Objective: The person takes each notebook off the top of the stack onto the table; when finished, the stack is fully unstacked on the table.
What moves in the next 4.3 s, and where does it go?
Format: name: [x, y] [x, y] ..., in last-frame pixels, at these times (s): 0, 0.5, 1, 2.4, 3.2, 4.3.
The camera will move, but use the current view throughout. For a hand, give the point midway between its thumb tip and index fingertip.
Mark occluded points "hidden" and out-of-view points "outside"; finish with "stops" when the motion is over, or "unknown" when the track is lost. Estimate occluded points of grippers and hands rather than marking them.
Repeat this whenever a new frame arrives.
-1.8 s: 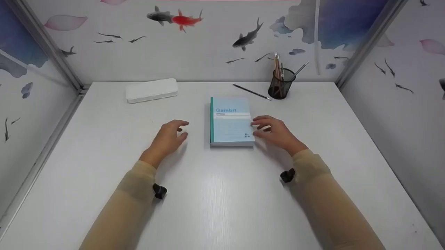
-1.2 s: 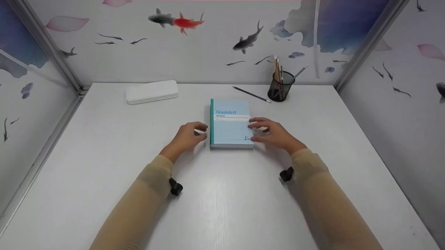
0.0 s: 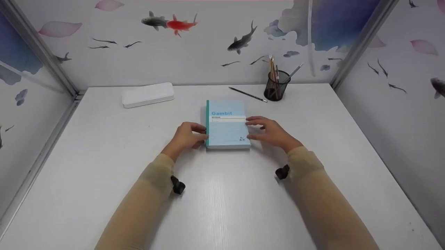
light blue notebook: [227, 123] [226, 123] [218, 123] [181, 131] stops
left hand: [211, 134] [209, 130] [202, 130] [165, 139] [167, 145] [199, 132]

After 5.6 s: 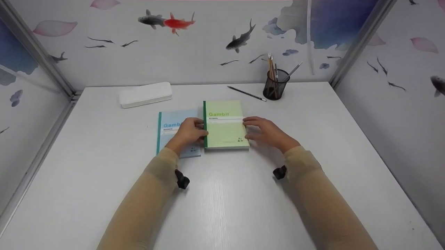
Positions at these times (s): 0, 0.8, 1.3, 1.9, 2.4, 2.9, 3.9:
light green notebook: [225, 124] [220, 125] [205, 125] [174, 123] [133, 130] [127, 138] [127, 142]
left hand: [210, 128] [205, 127] [189, 126] [156, 129] [115, 137] [111, 143] [113, 151]

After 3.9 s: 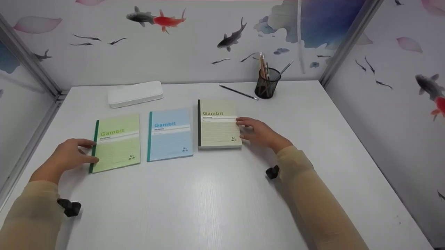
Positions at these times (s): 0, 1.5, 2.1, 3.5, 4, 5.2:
beige notebook with dark spine: [219, 123] [219, 123] [219, 123] [219, 122] [222, 124] [235, 124]
left hand: [102, 152] [195, 131] [206, 135] stops
right hand: [241, 130] [242, 131] [242, 131] [239, 120] [241, 121] [256, 120]

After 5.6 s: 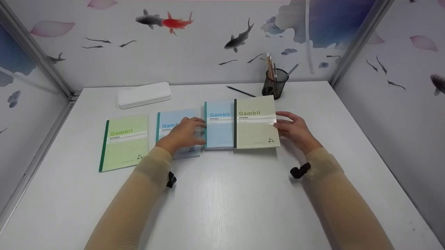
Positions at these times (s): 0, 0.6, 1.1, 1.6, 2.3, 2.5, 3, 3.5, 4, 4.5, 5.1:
beige notebook with dark spine: [256, 122] [273, 123] [272, 126] stops
right hand: [277, 120] [293, 120] [289, 123] [286, 127] [276, 127] [266, 129] [249, 125] [245, 123] [245, 124] [248, 124] [254, 124]

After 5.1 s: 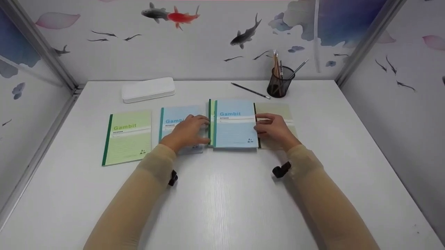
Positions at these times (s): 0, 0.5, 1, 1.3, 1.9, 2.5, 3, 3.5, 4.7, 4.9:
light blue notebook: [236, 124] [244, 122] [263, 120] [278, 120] [305, 120] [323, 124] [322, 126] stops
right hand: [258, 122] [266, 120] [286, 119] [301, 120] [328, 122] [345, 124] [343, 126] [337, 130] [300, 123] [282, 123]

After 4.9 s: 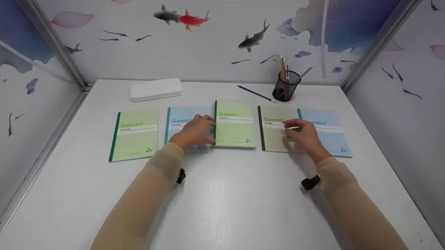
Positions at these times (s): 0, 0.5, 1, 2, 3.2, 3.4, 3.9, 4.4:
light green notebook: [234, 124] [234, 124] [234, 124] [237, 125] [243, 131] [245, 133] [248, 148] [245, 164]
right hand: [287, 127] [265, 124] [255, 123] [256, 123] [265, 129] [267, 132] [270, 146] [269, 163]

